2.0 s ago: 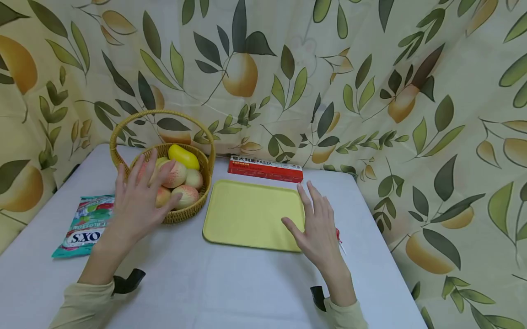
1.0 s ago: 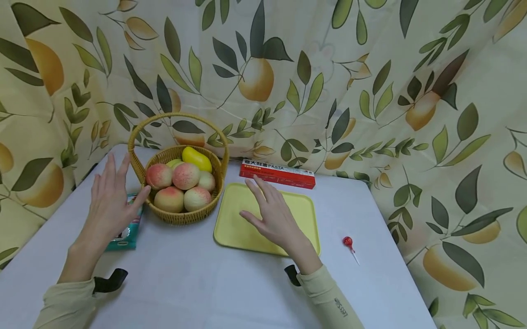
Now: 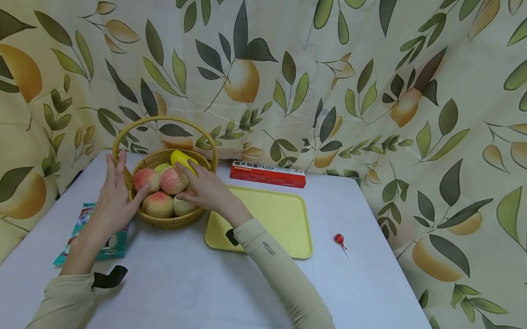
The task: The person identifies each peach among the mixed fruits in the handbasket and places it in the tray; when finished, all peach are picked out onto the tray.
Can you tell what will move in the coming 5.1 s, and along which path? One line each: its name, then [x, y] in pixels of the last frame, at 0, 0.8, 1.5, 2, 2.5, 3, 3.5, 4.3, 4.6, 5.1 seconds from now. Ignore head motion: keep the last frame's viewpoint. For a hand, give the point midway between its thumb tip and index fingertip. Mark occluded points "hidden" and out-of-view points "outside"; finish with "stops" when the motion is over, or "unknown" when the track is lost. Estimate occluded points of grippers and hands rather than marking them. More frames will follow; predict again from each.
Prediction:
pink speckled peach: [173, 180] [176, 181] [195, 186] [226, 189] [235, 190] stops
right hand: [186, 180] [178, 182] [199, 186] [232, 187] [242, 184] [242, 188] [245, 186] [246, 184] [239, 179] [223, 179]

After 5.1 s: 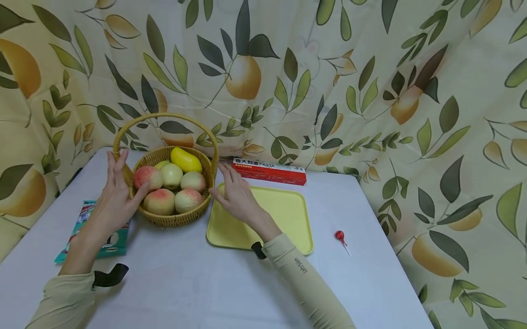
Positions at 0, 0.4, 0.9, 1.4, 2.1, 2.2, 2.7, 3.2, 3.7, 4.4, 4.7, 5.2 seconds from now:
red-pink peach: [147, 178] [147, 178] [147, 178] [147, 178] [147, 178] [147, 178] [144, 180] [144, 178] [148, 180] [172, 183] [185, 185] [217, 185]
right hand: [224, 177] [214, 177] [201, 178] [173, 180] [149, 180] [148, 180] [147, 180] [151, 177] [155, 181] [178, 184] [190, 185] [222, 187]

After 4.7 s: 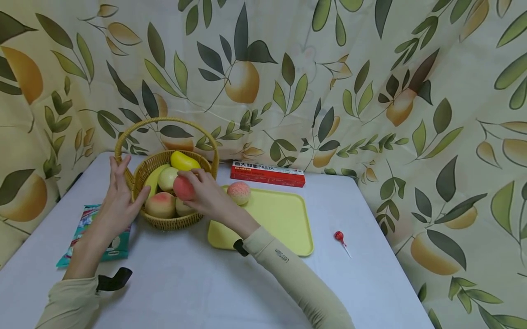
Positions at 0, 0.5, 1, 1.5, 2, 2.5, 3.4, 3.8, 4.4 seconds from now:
red-pink peach: [185, 187] [217, 187] [251, 194] [265, 197] stops
right hand: [191, 187] [223, 189] [256, 196] [270, 197] [272, 195] [271, 198] [254, 193] [217, 196] [197, 196]

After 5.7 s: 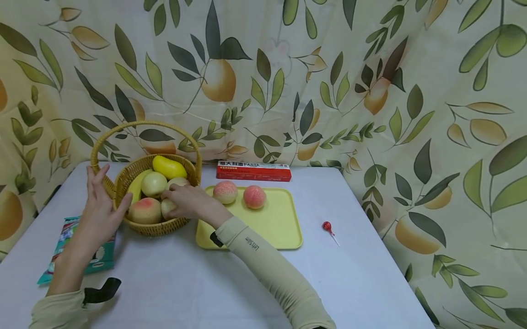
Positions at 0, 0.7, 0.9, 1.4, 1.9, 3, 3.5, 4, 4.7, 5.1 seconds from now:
pale peach with pink blush: [171, 207] [171, 205] [171, 200] [207, 193] [257, 195] [272, 199] [274, 202] [271, 204] [268, 195] [265, 196]
left hand: [129, 179] [129, 178] [128, 178] [122, 177] [120, 175] [111, 175] stops
right hand: [173, 208] [173, 203] [175, 198] [217, 191] [273, 187] [288, 193] [290, 195] [287, 198] [283, 187] [281, 191]

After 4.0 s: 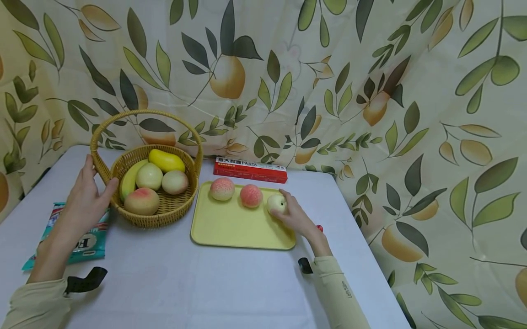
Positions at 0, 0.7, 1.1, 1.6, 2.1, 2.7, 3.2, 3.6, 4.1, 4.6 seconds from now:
pale peach with pink blush: [278, 204] [277, 195] [274, 196] [273, 199] [262, 219] stops
yellow peach with red blush: [142, 202] [142, 202] [142, 202] [142, 202] [142, 202] [142, 202] [142, 202] [139, 203] [140, 201] [164, 195]
right hand: [284, 199] [281, 188] [279, 192] [278, 194] [272, 193] [224, 185] [160, 204] [141, 201] [144, 201] [168, 196]

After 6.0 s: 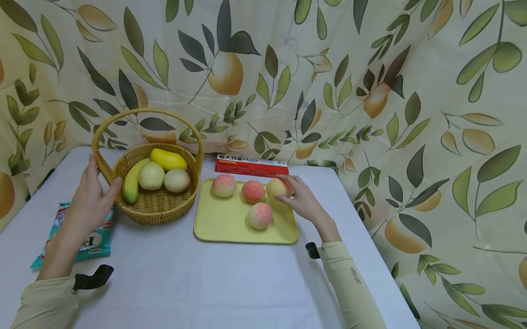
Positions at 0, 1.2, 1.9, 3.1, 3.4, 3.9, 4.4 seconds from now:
pale greenish peach: [177, 180] [177, 180] [177, 180] [172, 184] [182, 182] [212, 194] [226, 212]
right hand: [284, 186] [278, 188] [196, 186] [175, 184] [185, 184] [215, 196] [230, 212]

